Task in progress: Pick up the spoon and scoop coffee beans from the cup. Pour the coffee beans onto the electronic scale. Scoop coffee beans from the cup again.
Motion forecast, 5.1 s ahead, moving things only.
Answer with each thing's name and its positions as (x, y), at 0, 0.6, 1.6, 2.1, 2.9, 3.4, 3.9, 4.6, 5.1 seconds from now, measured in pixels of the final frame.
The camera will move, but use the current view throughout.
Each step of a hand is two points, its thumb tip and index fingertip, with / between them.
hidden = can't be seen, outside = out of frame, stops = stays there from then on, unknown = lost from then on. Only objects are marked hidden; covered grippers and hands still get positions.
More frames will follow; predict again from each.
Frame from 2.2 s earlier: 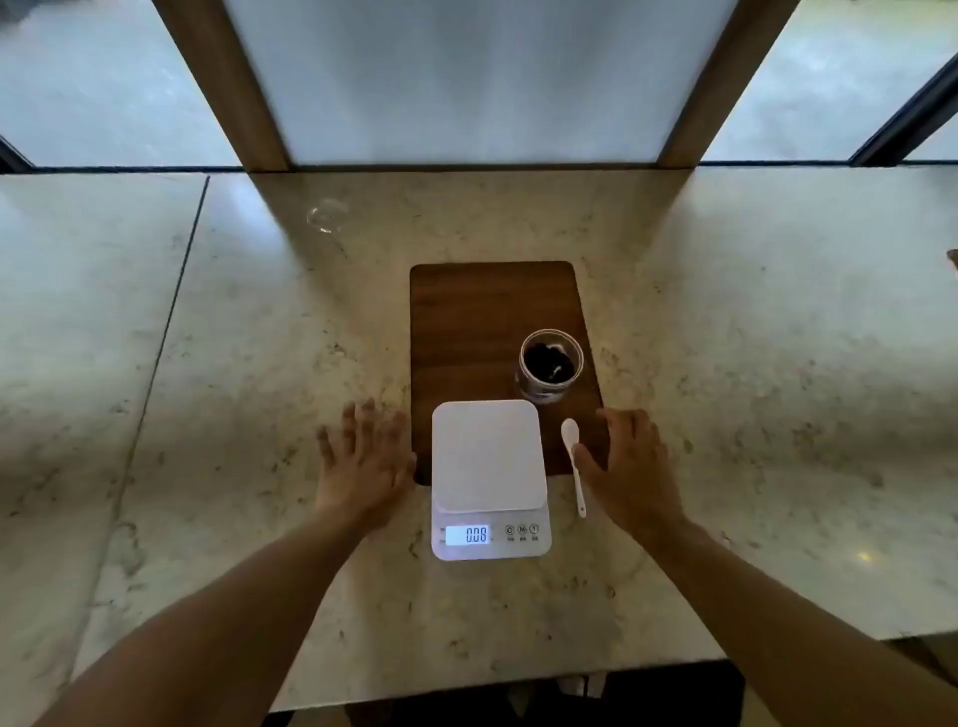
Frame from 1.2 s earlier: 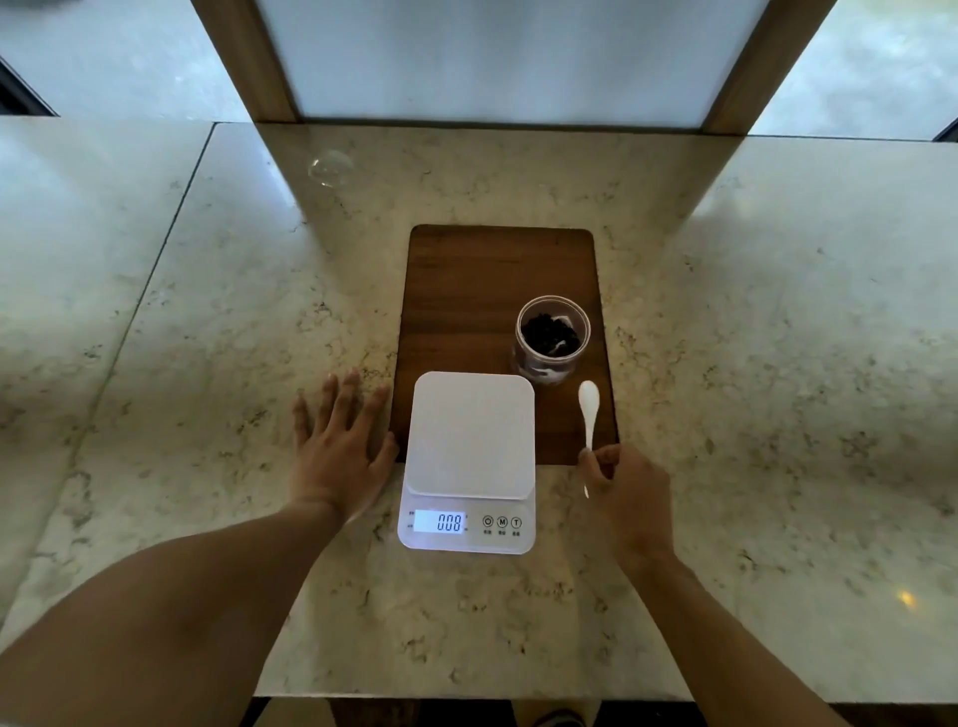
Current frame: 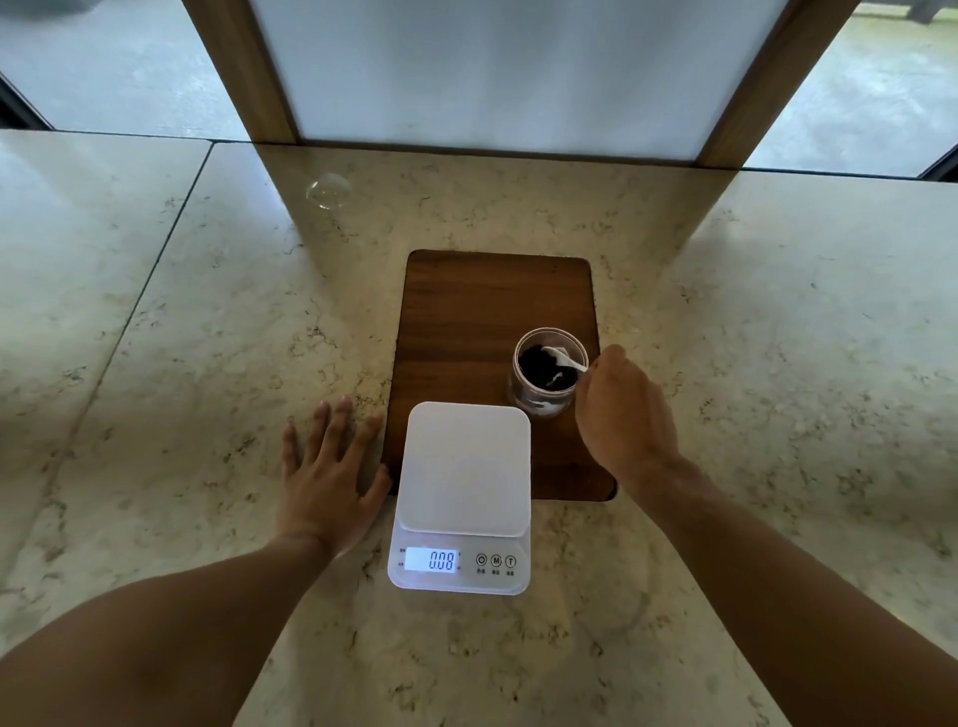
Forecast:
white plastic spoon: (570, 361) (565, 371) (564, 375) (566, 375) (574, 379) (525, 440) (514, 468) (498, 455) (578, 368)
spoonful of coffee beans: hidden hidden (531, 360) (534, 359) (543, 360) (491, 419) (480, 449) (466, 481) (466, 481)
right hand: (591, 371)/(599, 379) (586, 362)/(594, 380) (591, 376)/(591, 408) (592, 381)/(585, 411) (606, 383)/(594, 410) (557, 439)/(550, 472) (545, 473)/(537, 495) (545, 465)/(536, 483) (615, 377)/(611, 392)

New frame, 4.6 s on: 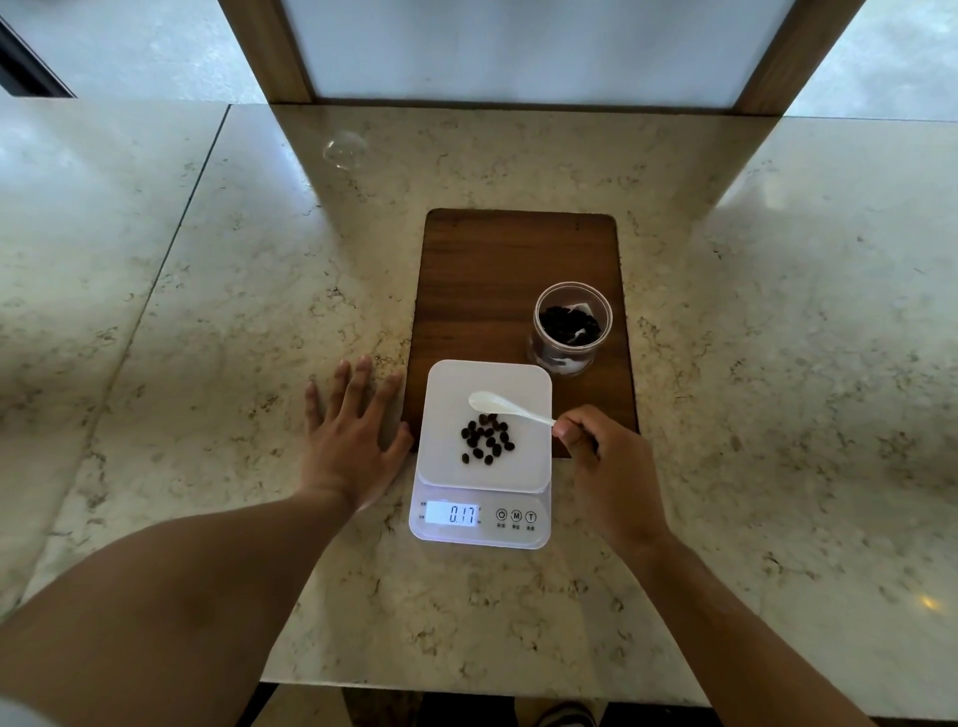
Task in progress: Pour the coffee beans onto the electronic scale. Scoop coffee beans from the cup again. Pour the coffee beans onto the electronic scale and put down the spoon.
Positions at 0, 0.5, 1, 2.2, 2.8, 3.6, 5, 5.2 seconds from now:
white plastic spoon: (518, 411) (602, 321) (596, 314) (584, 326) (590, 331) (594, 332) (535, 417) (535, 415)
spoonful of coffee beans: hidden hidden hidden hidden (557, 318) (561, 315) (500, 399) (502, 399)
right hand: (566, 422)/(557, 439) (641, 330)/(637, 347) (614, 317)/(624, 322) (608, 322)/(611, 359) (614, 330)/(602, 353) (623, 338)/(615, 349) (567, 413)/(558, 443) (567, 413)/(556, 437)

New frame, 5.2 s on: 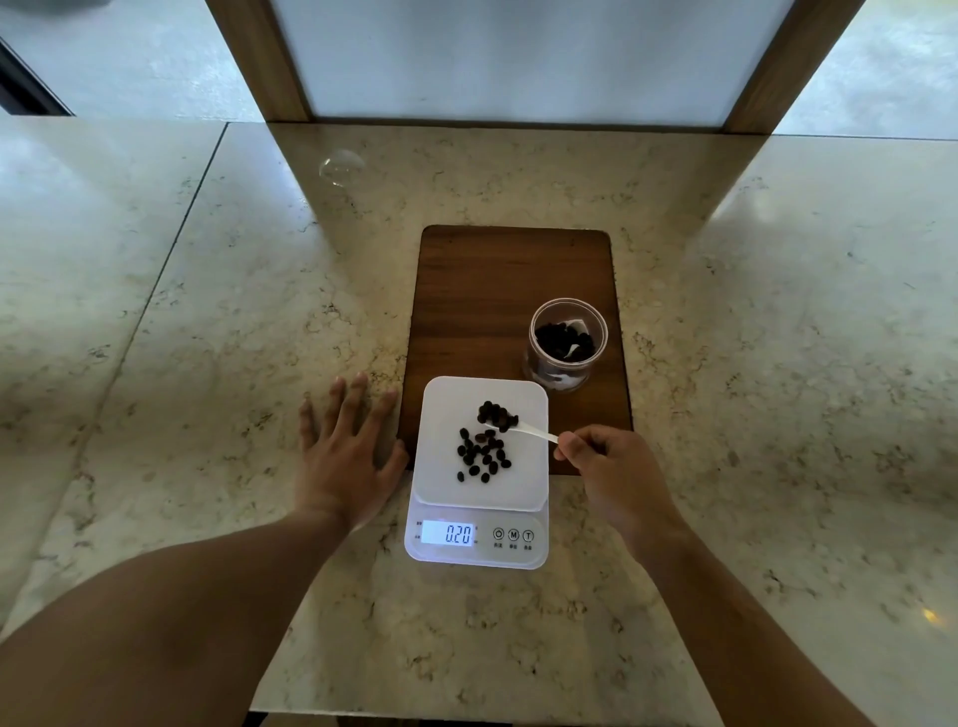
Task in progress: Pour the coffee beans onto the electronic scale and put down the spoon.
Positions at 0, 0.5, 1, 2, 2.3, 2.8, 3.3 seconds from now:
white plastic spoon: (531, 432) (528, 420) (531, 416) (578, 455) (590, 459) (591, 459) (589, 452)
right hand: (564, 429)/(553, 455) (571, 430)/(559, 437) (575, 429)/(565, 431) (587, 487)/(592, 493) (598, 493)/(606, 510) (590, 497)/(605, 511) (576, 468)/(606, 459)

